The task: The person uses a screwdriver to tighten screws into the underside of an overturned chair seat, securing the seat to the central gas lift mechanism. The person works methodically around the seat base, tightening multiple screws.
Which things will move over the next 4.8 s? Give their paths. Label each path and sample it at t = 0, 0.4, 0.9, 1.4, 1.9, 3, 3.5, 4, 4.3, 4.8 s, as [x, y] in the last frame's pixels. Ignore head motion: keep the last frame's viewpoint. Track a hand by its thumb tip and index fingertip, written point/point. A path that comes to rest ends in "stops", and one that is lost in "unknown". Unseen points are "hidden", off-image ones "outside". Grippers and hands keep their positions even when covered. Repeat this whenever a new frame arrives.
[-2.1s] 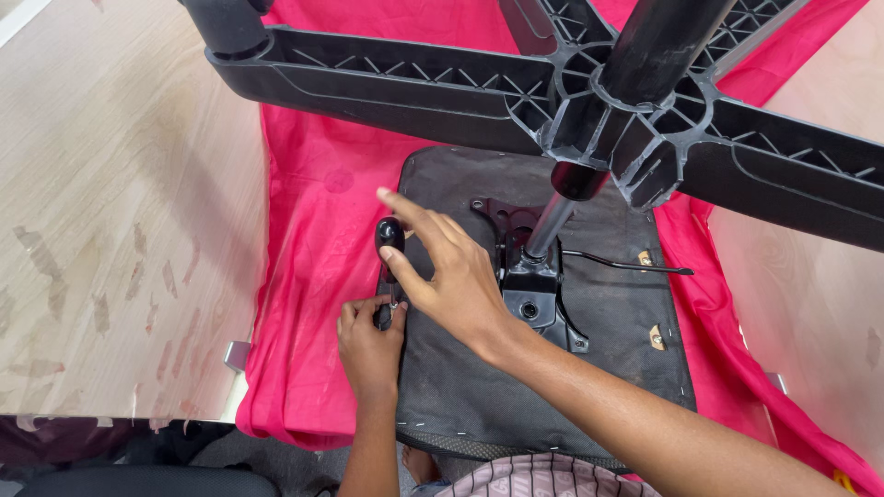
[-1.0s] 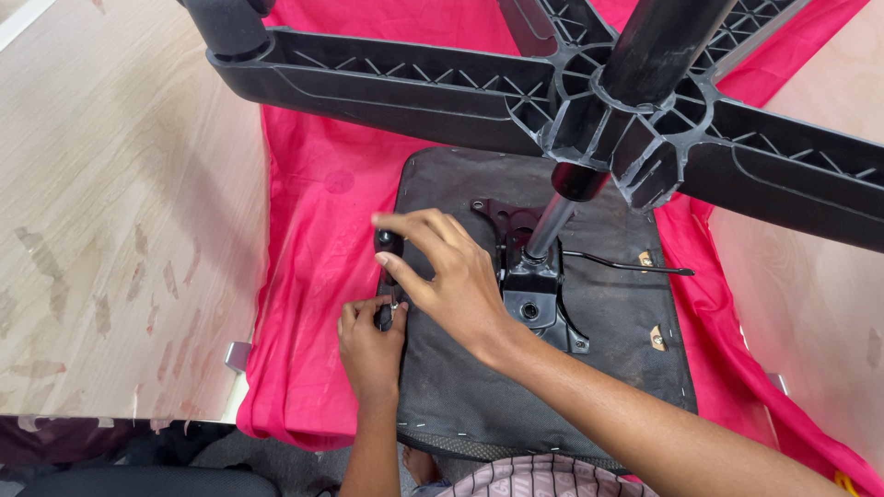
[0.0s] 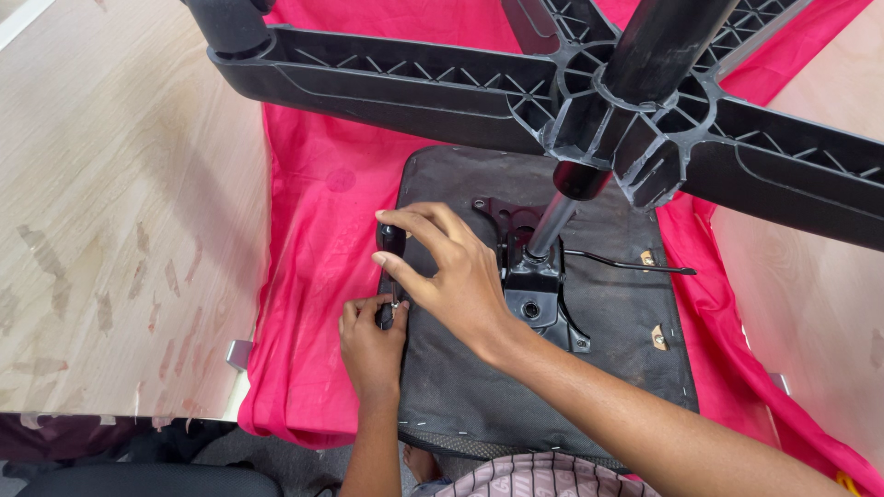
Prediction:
right hand: [384, 260]/[386, 222] [383, 263]/[390, 229] [383, 254]/[378, 206] [389, 250]/[379, 204] [377, 260]/[384, 215] [380, 254]/[376, 210] [380, 264]/[385, 219] [390, 255]/[383, 220] [385, 261]/[386, 230] [386, 255]/[382, 207]

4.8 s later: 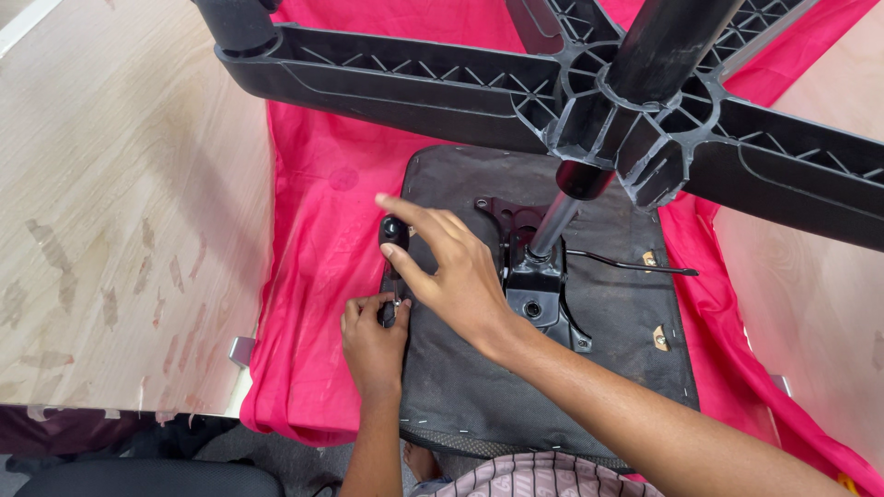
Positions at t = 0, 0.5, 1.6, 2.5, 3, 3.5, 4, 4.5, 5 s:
right hand: [388, 252]/[384, 205] [390, 243]/[383, 207] [393, 248]/[387, 201] [382, 252]/[377, 217] [386, 261]/[384, 228] [384, 255]/[380, 206] [385, 250]/[379, 211] [385, 260]/[385, 221] [381, 265]/[384, 224]

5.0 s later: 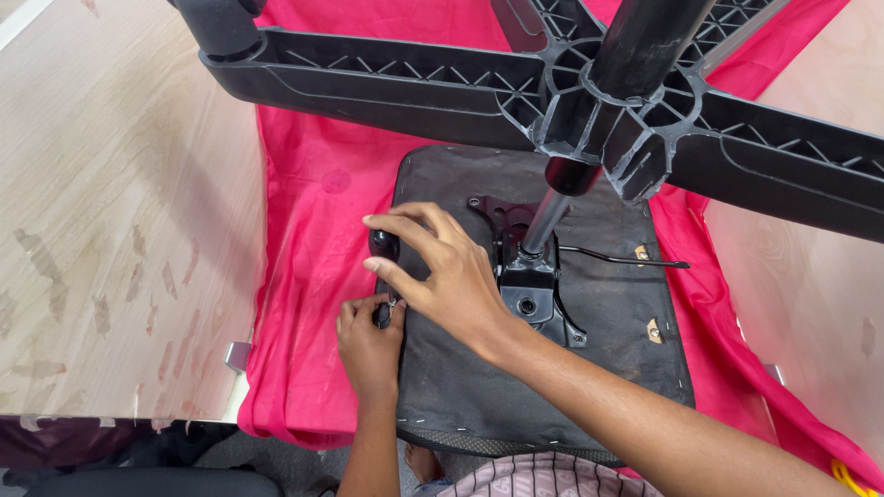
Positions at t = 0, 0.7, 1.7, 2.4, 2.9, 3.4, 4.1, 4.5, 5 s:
black-handled screwdriver: [384, 248] [381, 244] [387, 249] [382, 253] [379, 250] [382, 249] [382, 249] [371, 253] [369, 259]
right hand: [374, 267]/[377, 226] [373, 253]/[363, 227] [376, 263]/[372, 236] [376, 269]/[377, 238] [376, 263]/[364, 225] [372, 255]/[358, 217] [372, 257]/[361, 217] [370, 269]/[353, 230] [367, 270]/[353, 242]

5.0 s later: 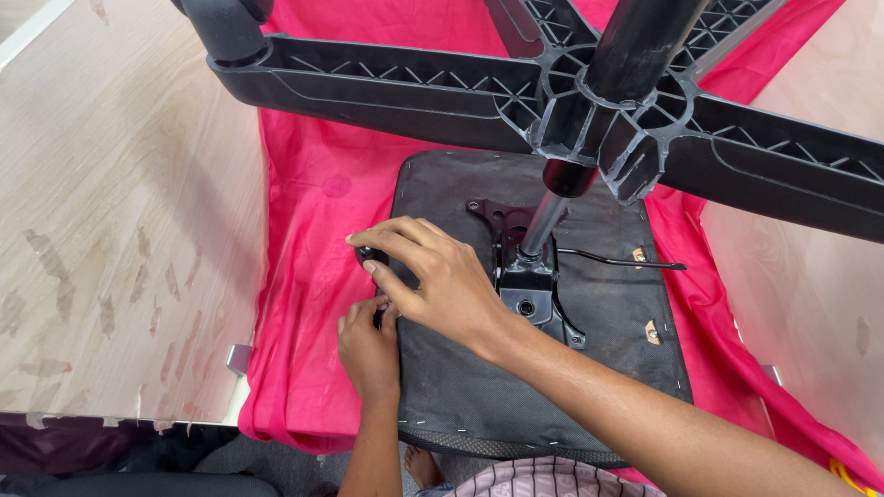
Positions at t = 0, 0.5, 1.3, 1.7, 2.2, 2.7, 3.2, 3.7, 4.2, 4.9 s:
black-handled screwdriver: [370, 257] [377, 256] [387, 246] [385, 248] [377, 251] [377, 254] [384, 256] [388, 253] [414, 230] [428, 234]
right hand: [368, 268]/[354, 241] [374, 270]/[363, 241] [375, 261]/[374, 226] [369, 263]/[369, 222] [373, 262]/[363, 232] [371, 270]/[363, 242] [371, 270]/[372, 244] [373, 268]/[369, 238] [397, 233]/[395, 202] [411, 230]/[404, 203]

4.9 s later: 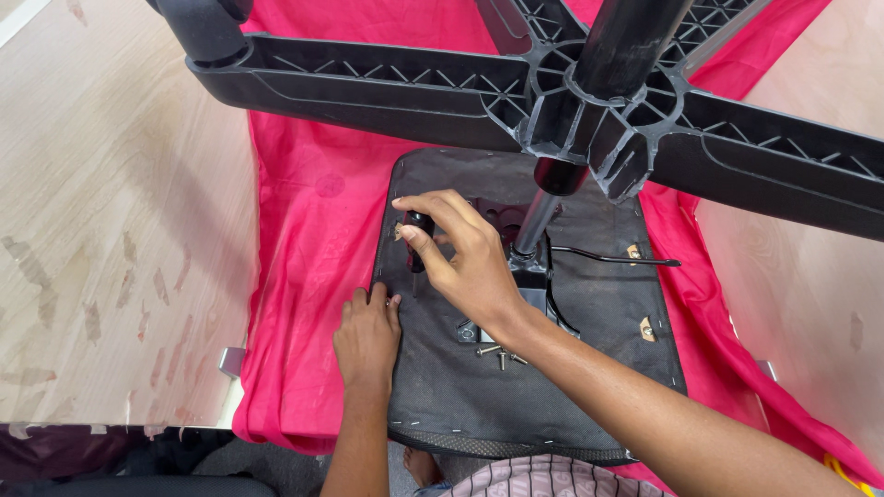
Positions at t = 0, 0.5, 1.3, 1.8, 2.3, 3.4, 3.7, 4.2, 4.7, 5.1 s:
black-handled screwdriver: [418, 235] [421, 233] [397, 250] [394, 254] [398, 256] [389, 265] [384, 269] [368, 264] [378, 258] [374, 259]
left hand: [396, 298]/[379, 300] [402, 289]/[375, 318] [394, 305]/[382, 299] stops
right hand: [401, 231]/[395, 204] [408, 232]/[401, 205] [388, 253]/[381, 225] [383, 260]/[379, 231] [386, 261]/[384, 231] [372, 283]/[370, 250] [368, 287]/[367, 253] [356, 273]/[344, 236] [367, 274]/[361, 241] [364, 275]/[359, 244]

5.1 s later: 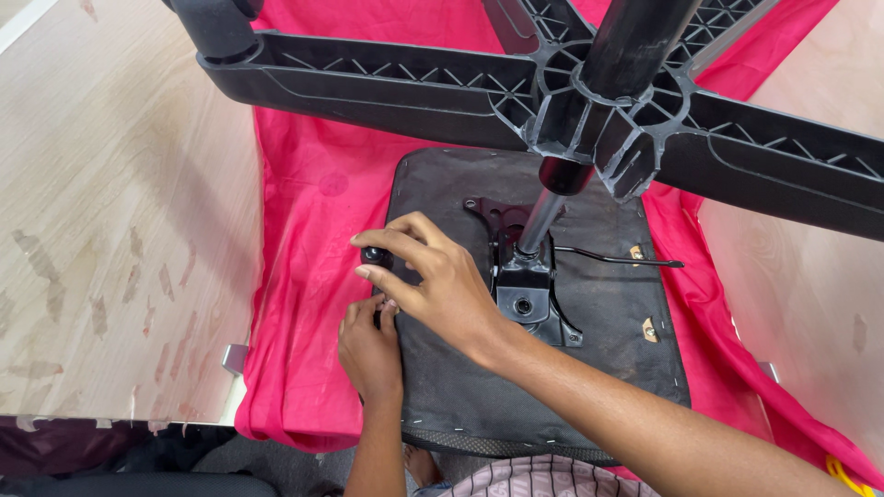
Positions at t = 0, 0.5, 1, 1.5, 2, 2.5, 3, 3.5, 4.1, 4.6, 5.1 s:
black-handled screwdriver: [377, 260] [385, 252] [383, 244] [372, 251] [376, 255] [373, 253] [372, 261] [397, 247] [401, 248] [399, 255] [390, 255]
right hand: [367, 276]/[362, 245] [378, 258]/[366, 235] [369, 251]/[363, 214] [364, 267]/[359, 232] [367, 274]/[363, 244] [367, 269]/[353, 235] [369, 274]/[353, 248] [393, 250]/[381, 221] [399, 248]/[386, 217] [396, 259]/[384, 231] [379, 266]/[374, 232]

